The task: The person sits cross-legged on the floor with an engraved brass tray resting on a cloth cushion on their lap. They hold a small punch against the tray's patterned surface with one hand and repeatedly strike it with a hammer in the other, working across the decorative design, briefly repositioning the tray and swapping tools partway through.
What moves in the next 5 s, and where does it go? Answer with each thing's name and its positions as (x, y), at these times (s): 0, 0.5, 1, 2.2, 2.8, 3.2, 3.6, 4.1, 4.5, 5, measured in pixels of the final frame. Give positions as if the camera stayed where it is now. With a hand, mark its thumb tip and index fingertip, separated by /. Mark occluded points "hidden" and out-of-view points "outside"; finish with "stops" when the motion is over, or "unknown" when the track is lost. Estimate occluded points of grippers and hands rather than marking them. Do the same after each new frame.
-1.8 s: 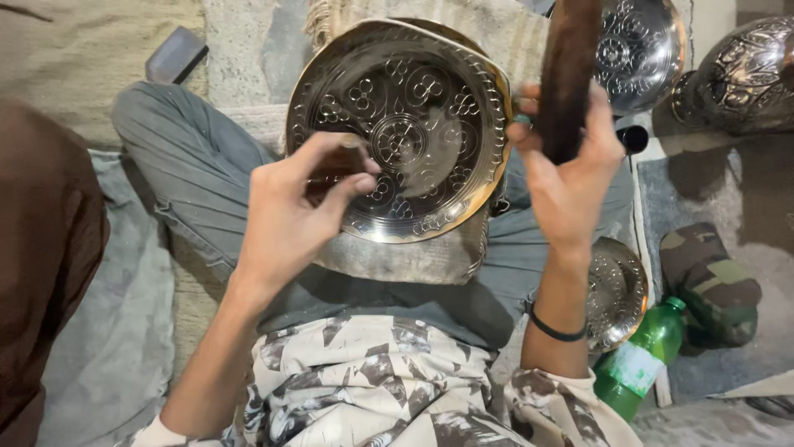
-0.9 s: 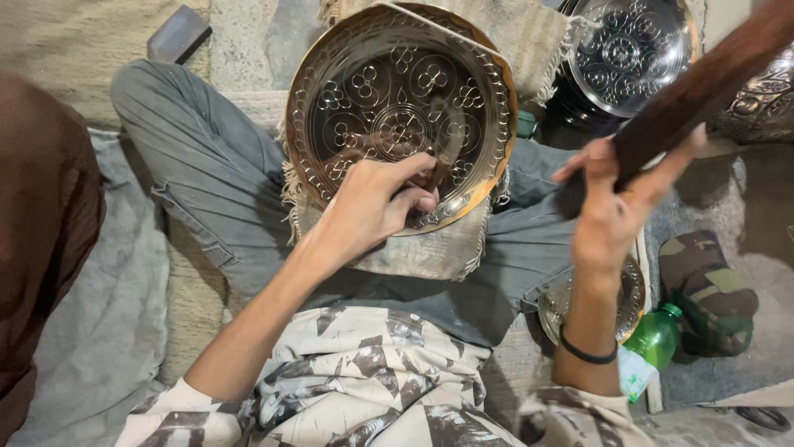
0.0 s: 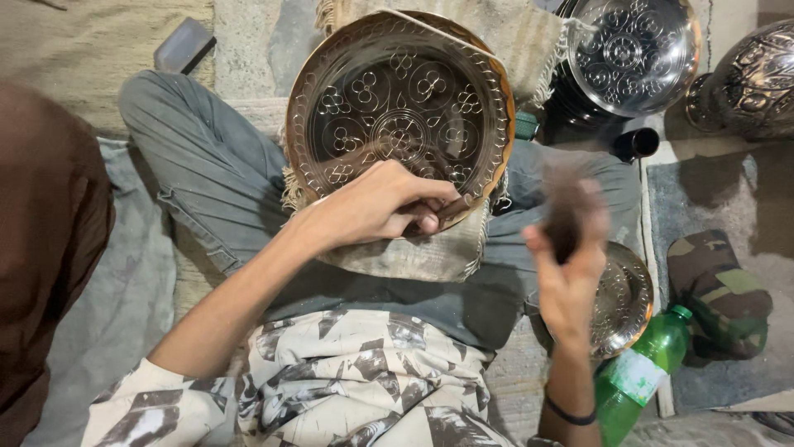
dark wooden mallet stick: (564, 214) (594, 209) (511, 190) (399, 202) (401, 268) (409, 284) (439, 273) (452, 254) (384, 234) (318, 193)
small metal punch: (453, 207) (482, 214) (432, 212) (333, 220) (340, 258) (342, 260) (350, 248) (357, 255) (332, 241) (314, 230)
left hand: (416, 219)/(454, 200) (446, 228)/(483, 203) (409, 222)/(430, 205) (317, 238)/(329, 219) (305, 264)/(342, 251) (307, 268)/(337, 253) (314, 262)/(352, 244) (313, 261)/(362, 241) (324, 250)/(340, 227) (314, 249)/(314, 231)
right hand: (528, 228)/(581, 186) (578, 242)/(626, 192) (524, 217)/(554, 147) (427, 234)/(417, 144) (409, 286)/(437, 240) (417, 299)/(439, 255) (416, 296)/(454, 252) (428, 272)/(474, 231) (420, 257)/(408, 200) (413, 207)/(316, 144)

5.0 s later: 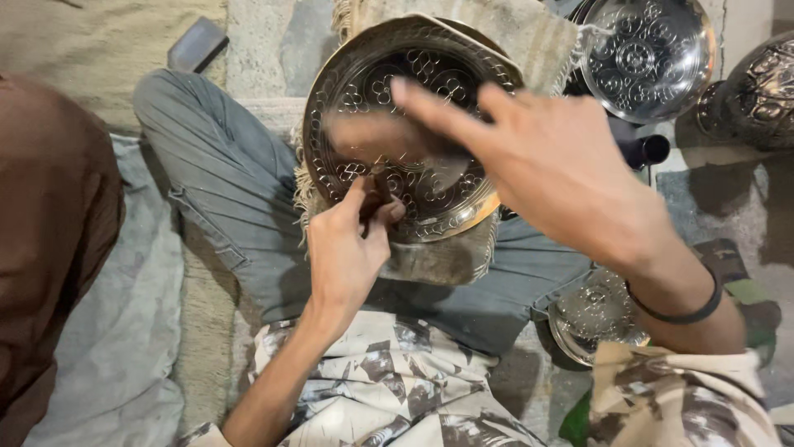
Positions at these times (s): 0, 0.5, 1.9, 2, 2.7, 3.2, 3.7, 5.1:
engraved brass tray with patterned rim: (413, 129) (371, 88) (389, 95) stops
dark wooden mallet stick: (403, 139) (547, 110) (537, 50) (547, 63) (574, 155) (472, 143) (509, 152) (426, 84)
small metal punch: (381, 189) (233, 113) outside outside (414, 158) (422, 159) (435, 177) (386, 144)
white string loop: (469, 37) (469, 37) (397, 44) (392, 37) stops
left hand: (381, 208)/(382, 190) (259, 131)/(247, 108) (260, 8)/outside outside (402, 183)/(414, 156) (409, 178)/(422, 151) (401, 187)/(439, 167) (388, 168)/(387, 141)
right hand: (495, 154)/(408, 85) (472, 141)/(525, 112) (505, 88)/(528, 58) (513, 110)/(534, 70) (512, 181)/(532, 165) (500, 163)/(523, 114) (491, 194)/(523, 139) (485, 125)/(451, 48)

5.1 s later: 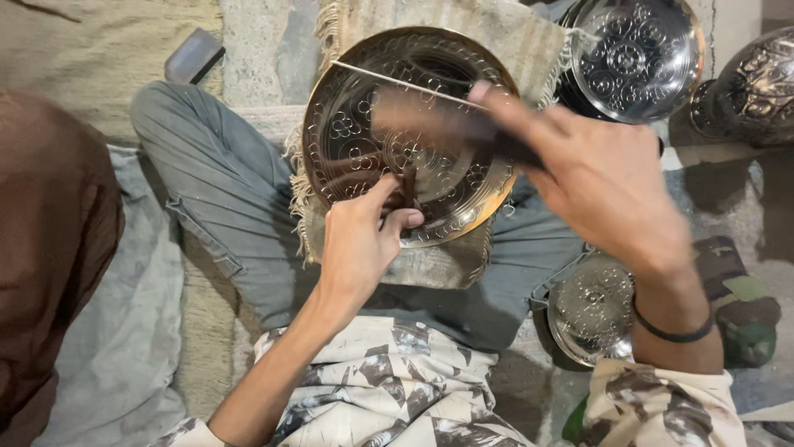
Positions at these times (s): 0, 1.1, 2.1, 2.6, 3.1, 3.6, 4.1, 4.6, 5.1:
dark wooden mallet stick: (453, 128) (524, 225) (499, 187) (418, 138) (525, 111) (566, 188) (556, 220) (508, 241) (595, 211)
small metal punch: (408, 186) (455, 221) (441, 202) (394, 190) (394, 184) (436, 192) (446, 203) (454, 224) (450, 212)
left hand: (410, 210)/(409, 183) (421, 231)/(457, 215) (417, 213)/(443, 192) (390, 212)/(392, 185) (400, 204)/(398, 163) (410, 208)/(442, 176) (417, 220)/(443, 196) (422, 234)/(459, 209) (427, 227)/(455, 200)
right hand: (514, 169)/(482, 94) (524, 248)/(560, 204) (534, 215)/(544, 170) (507, 156)/(447, 86) (518, 177)/(553, 97) (552, 223)/(604, 167) (525, 243)/(558, 186) (505, 268)/(541, 219) (539, 245)/(613, 207)

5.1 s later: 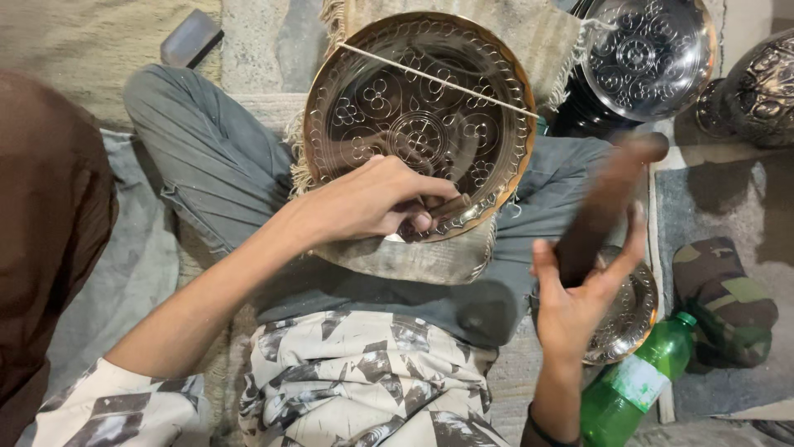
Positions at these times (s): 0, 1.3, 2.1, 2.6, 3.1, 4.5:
dark wooden mallet stick: (598, 211) (476, 174) (500, 245) (575, 228) (563, 241) (436, 164)
small metal punch: (450, 207) (412, 191) (444, 220) (441, 209) (441, 208) (330, 197)
left hand: (426, 222)/(456, 195) (392, 203)/(415, 170) (420, 232)/(451, 208) (420, 224)/(448, 196) (411, 224)/(438, 201) (355, 203)/(350, 188)
right hand: (539, 244)/(617, 207) (531, 208)/(505, 138) (509, 267)/(556, 230) (530, 262)/(580, 224) (509, 262)/(544, 210) (500, 203)/(475, 122)

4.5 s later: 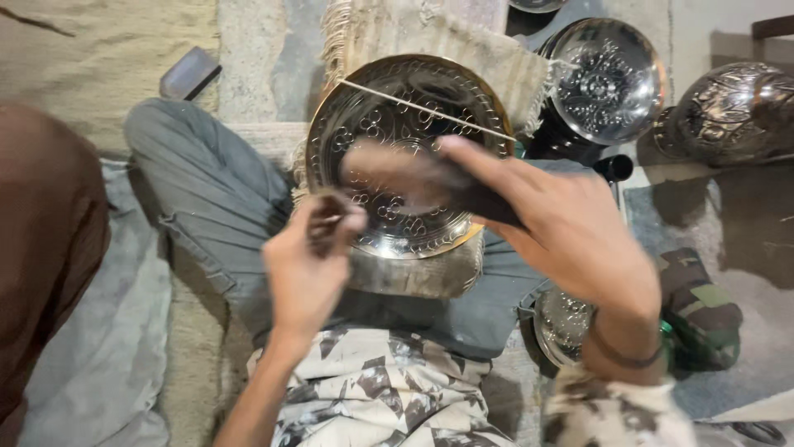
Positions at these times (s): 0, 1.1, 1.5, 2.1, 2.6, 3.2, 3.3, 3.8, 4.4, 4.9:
engraved brass tray with patterned rim: (411, 156) (411, 156) (415, 156) (407, 218) (599, 303) (588, 313) (587, 311) (594, 302) stops
engraved brass tray with plain rim: (605, 82) (605, 82) (605, 82) (605, 82) (605, 82) (605, 82) (605, 82) (605, 82) (642, 106) (623, 23)
small metal punch: (330, 214) (327, 75) (282, 124) (204, 231) (333, 214) (368, 180) (366, 165) (396, 80) (390, 58) (356, 181)
white string loop: (427, 109) (434, 46) (430, 73) (430, 73) (430, 73) (430, 73) (430, 73) (442, 78) (444, 90) (407, 167)
left hand: (354, 218)/(349, 205) (374, 88)/(347, 58) (328, 118)/(302, 114) (267, 201)/(238, 219) (366, 210)/(355, 205) (391, 193)/(383, 173) (389, 181)/(388, 146) (409, 102)/(401, 73) (408, 84)/(390, 53) (363, 195)/(372, 177)
right hand: (487, 215)/(463, 142) (528, 112)/(524, 83) (511, 146)/(516, 118) (533, 205)/(525, 188) (666, 281)/(666, 243) (629, 278)/(628, 253) (620, 273)/(619, 249) (637, 111)/(648, 110) (698, 137)/(735, 112) (696, 94)/(748, 62)

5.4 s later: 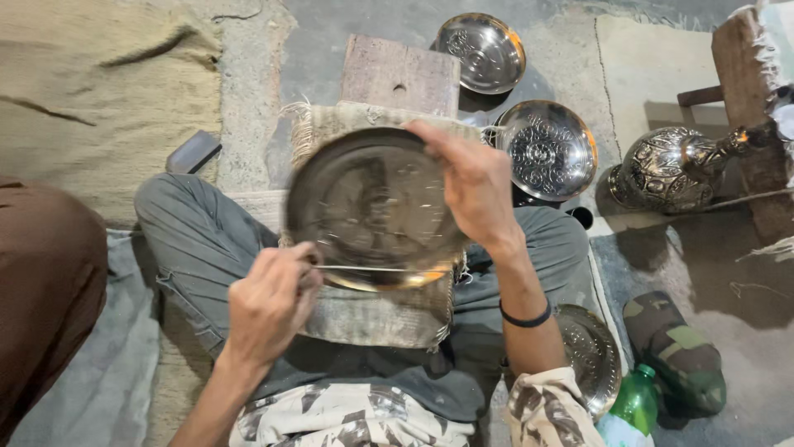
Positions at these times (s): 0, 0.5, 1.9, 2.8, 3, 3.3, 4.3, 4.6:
small metal punch: (310, 261) (264, 233) (288, 161) (326, 249) (334, 237) (316, 260) (343, 256) (405, 246)
white string loop: (372, 268) (358, 245) (396, 170) stops
left hand: (318, 272)/(305, 266) (307, 223)/(281, 209) (330, 149)/(302, 167) (328, 269)/(333, 240) (348, 250)/(348, 226) (326, 271)/(321, 247) (367, 266)/(354, 239) (414, 262)/(413, 237)
right hand: (449, 157)/(417, 125) (399, 143)/(397, 119) (408, 88)/(408, 84) (446, 285)/(452, 254) (470, 277)/(513, 259) (372, 286)/(464, 229) (455, 310)/(464, 287) (434, 298)/(438, 269)

